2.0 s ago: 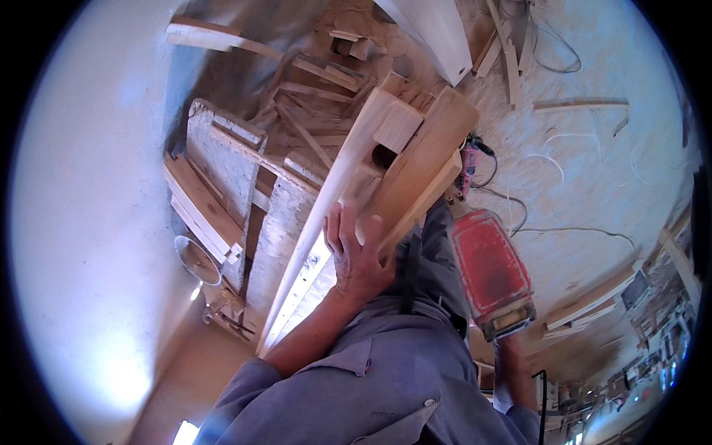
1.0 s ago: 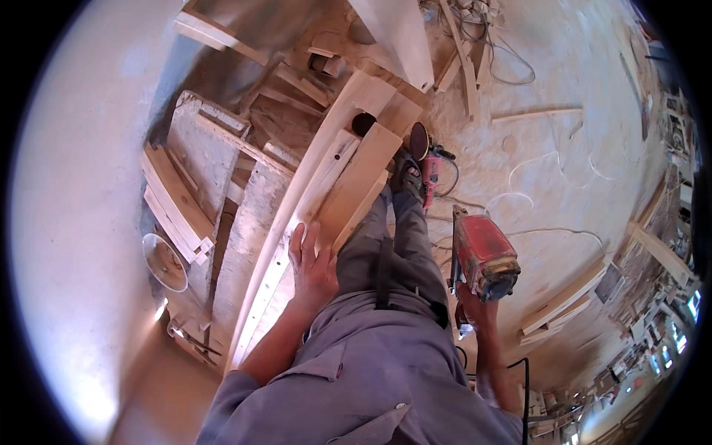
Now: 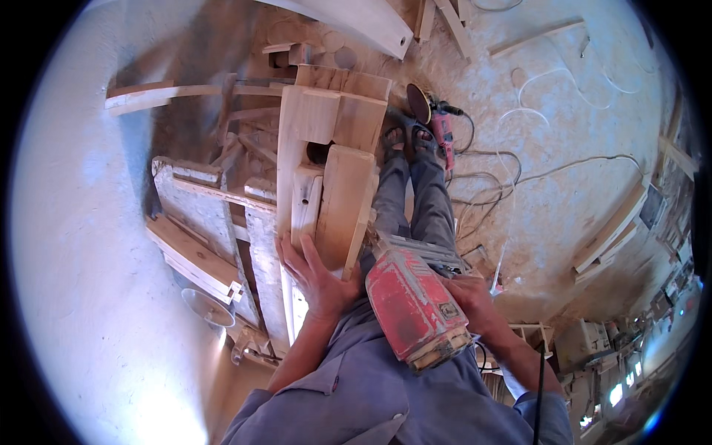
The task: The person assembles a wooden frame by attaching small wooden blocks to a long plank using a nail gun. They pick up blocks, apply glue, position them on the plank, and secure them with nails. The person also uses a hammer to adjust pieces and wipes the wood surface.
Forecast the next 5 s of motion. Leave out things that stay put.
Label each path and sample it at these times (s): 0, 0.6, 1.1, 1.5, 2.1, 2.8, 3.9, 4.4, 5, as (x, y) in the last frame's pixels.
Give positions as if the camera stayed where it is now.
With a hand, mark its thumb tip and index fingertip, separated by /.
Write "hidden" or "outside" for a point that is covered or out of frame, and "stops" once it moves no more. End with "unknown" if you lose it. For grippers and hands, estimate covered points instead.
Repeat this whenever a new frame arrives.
red pneumatic nail gun: (414, 303) (416, 308) (422, 302) (437, 280) (512, 218) (269, 301) stops
wooden-handled hammer: (265, 358) (265, 358) (265, 358) (265, 358) (265, 358) (265, 358) (265, 358) (263, 364) (288, 389)
wooden plank with side strip: (343, 220) (343, 227) (352, 218) (357, 211) (353, 239) (331, 312) (333, 317) stops
left hand: (355, 260)/(305, 233) (359, 262)/(312, 235) (362, 262)/(349, 246) (356, 262)/(355, 244) (367, 255)/(358, 232) (342, 309)/(317, 300) (287, 341)/(287, 343) (275, 355)/(277, 357) (319, 378)/(323, 380)
right hand: (436, 308)/(430, 267) (438, 308)/(428, 269) (444, 309)/(433, 267) (453, 311)/(448, 279) (504, 256)/(511, 251) (284, 294)/(253, 279) (331, 349)/(315, 338) (333, 365)/(324, 356) (324, 379)/(312, 368)

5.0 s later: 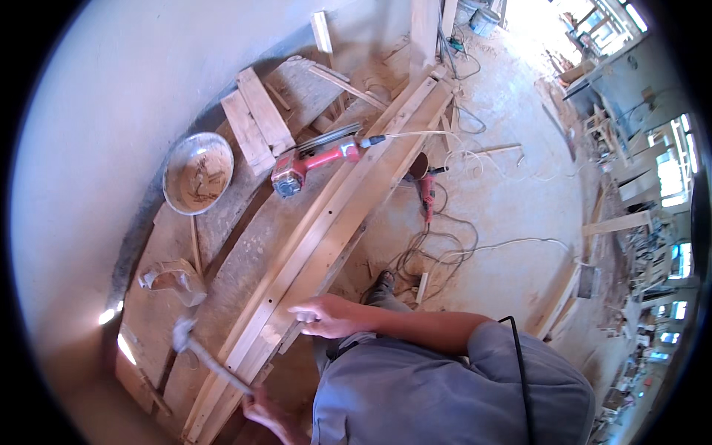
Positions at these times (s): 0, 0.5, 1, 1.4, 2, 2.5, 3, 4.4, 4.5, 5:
wooden-handled hammer: (208, 358) (447, 231) (475, 241) (455, 189) (425, 138) (458, 134) (481, 138) (442, 213) (438, 226) (461, 218)
wooden plank with side strip: (350, 220) (350, 220) (392, 176) (372, 207) (377, 198) (377, 198) (377, 198) (386, 196) (380, 208) (388, 192)
left hand: (258, 387)/(262, 395) (401, 274)/(387, 268) (401, 188)/(396, 181) (353, 259)/(347, 252) (409, 130)/(380, 110) (410, 130)/(379, 116) (398, 123)/(377, 117) (388, 207)/(388, 188) (371, 229)/(370, 211) (380, 216)/(380, 205)
right hand: (307, 333)/(291, 308) (433, 218)/(436, 224) (490, 227)/(492, 234) (465, 169)/(466, 174) (434, 120)/(431, 123) (463, 133)/(460, 136) (492, 139)/(492, 142) (442, 198)/(446, 200) (438, 210)/(442, 213) (460, 200)/(464, 203)

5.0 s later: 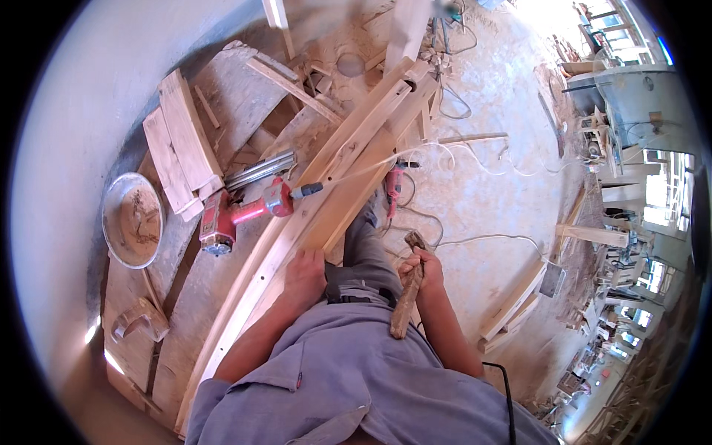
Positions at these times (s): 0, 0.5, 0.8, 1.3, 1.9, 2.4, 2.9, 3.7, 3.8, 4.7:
red pneumatic nail gun: (245, 208) (245, 208) (245, 208) (245, 208) (245, 208) (245, 208) (245, 208) (245, 208) (245, 208) (232, 215)
wooden-handled hammer: (409, 281) (428, 239) (437, 224) (440, 217) (451, 203) (467, 194) (430, 83) (272, 87) (274, 96) (263, 122)
wooden plank with side strip: (337, 217) (343, 175) (345, 169) (356, 165) (365, 175) (380, 168) (309, 244) (280, 283) (289, 278) (299, 261)
left hand: (319, 271)/(319, 258) (351, 215)/(350, 204) (360, 199)/(356, 185) (377, 181)/(372, 165) (377, 188)/(370, 173) (388, 186)/(386, 158) (356, 216)/(345, 202) (256, 309)/(256, 332) (259, 312)/(259, 334) (306, 250)/(311, 237)
right hand: (415, 247)/(419, 253) (428, 209)/(430, 213) (430, 197)/(430, 200) (427, 197)/(429, 201) (439, 185)/(441, 187) (456, 169)/(459, 170) (412, 61)/(415, 68) (254, 85)/(252, 93) (256, 94)/(259, 102) (257, 209)/(239, 197)

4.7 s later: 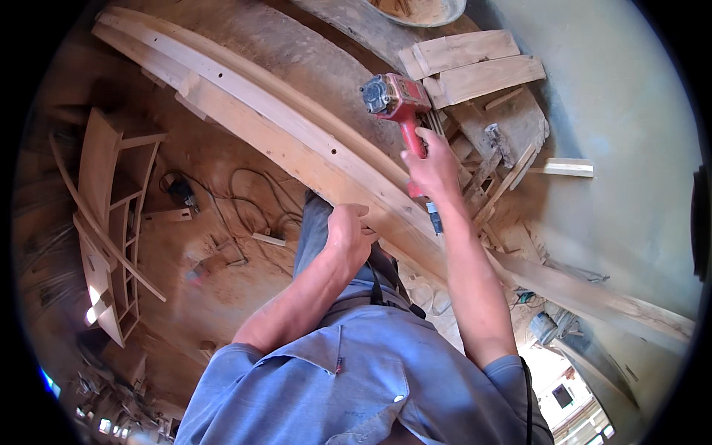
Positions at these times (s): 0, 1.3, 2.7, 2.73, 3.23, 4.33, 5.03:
red pneumatic nail gun: (407, 120) (440, 355) (399, 347) (398, 346) (393, 343) (400, 354) (423, 357)
wooden plank with side strip: (328, 184) (440, 268) (467, 277) (467, 277) (467, 277) (471, 279) (472, 290)
left hand: (362, 208)/(368, 206) (421, 284)/(441, 273) (501, 281)/(509, 287) (501, 281)/(509, 287) (501, 278)/(505, 287) (456, 285)/(495, 274) (461, 298)/(486, 288)
right hand: (411, 152)/(424, 129) (422, 370)/(427, 364) (387, 355)/(382, 358) (387, 355)/(382, 358) (385, 351)/(379, 352) (396, 359)/(396, 355) (413, 365)/(414, 361)

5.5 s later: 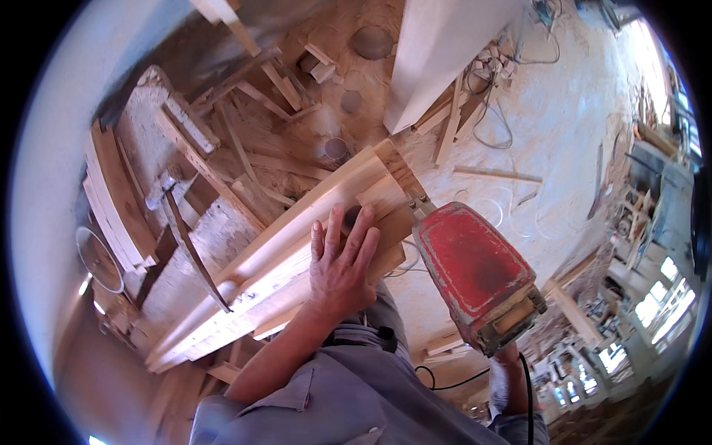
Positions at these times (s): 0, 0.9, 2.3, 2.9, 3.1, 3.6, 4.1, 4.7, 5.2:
red pneumatic nail gun: (476, 278) (509, 265) (448, 308) (437, 308) (425, 311) (424, 314) (462, 301) (478, 262) (491, 263)
wooden plank with side strip: (373, 261) (324, 289) (352, 253) (352, 253) (339, 240) (339, 237) (366, 246) (313, 290) (310, 293)
small wooden block: (384, 196) (380, 196) (394, 168) (382, 194) stops
left hand: (362, 273)/(373, 232) (370, 271)/(381, 236) (371, 207)/(410, 175) (348, 275)/(356, 226) (329, 278)/(320, 234) (325, 277)/(317, 237) (366, 255)/(368, 212) (366, 263)/(370, 218) (371, 267)/(374, 223)
right hand: (468, 330)/(474, 315) (487, 317)/(491, 297) (426, 337)/(434, 320) (420, 328)/(428, 314) (410, 330)/(416, 318) (408, 332)/(417, 319) (441, 337)/(451, 318) (458, 315)/(465, 292) (471, 309)/(473, 315)

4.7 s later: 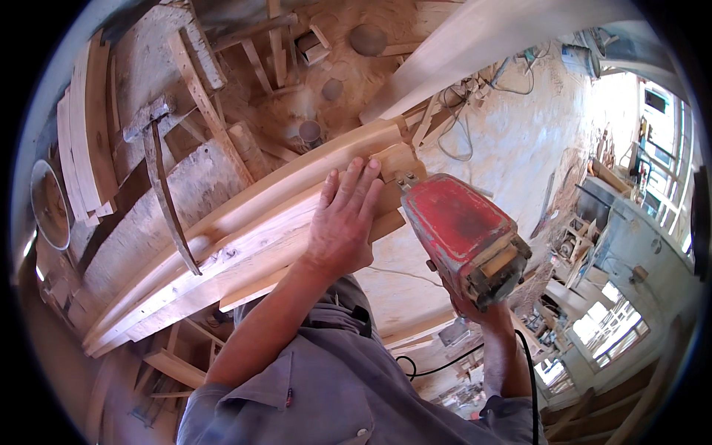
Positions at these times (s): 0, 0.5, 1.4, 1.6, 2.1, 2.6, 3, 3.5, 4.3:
red pneumatic nail gun: (462, 239) (474, 241) (482, 221) (484, 225) (473, 233) (468, 239) (492, 242) (485, 258) (428, 406)
wooden plank with side strip: (300, 254) (297, 257) (299, 253) (299, 254) (298, 254) (296, 254) (296, 251) (290, 251) (378, 167)
left hand: (361, 229)/(377, 182) (367, 233)/(380, 186) (364, 236)/(381, 187) (364, 237)/(380, 189) (365, 234)/(377, 191) (366, 234)/(375, 190) (364, 235)/(376, 190) (371, 231)/(382, 187) (365, 187)/(380, 140)
right hand: (441, 289)/(447, 267) (455, 281)/(455, 289) (452, 267)/(463, 282) (453, 268)/(463, 281) (446, 279)/(452, 284) (450, 284)/(455, 290) (457, 281)/(463, 292) (457, 293)/(463, 297) (408, 394)/(402, 400)

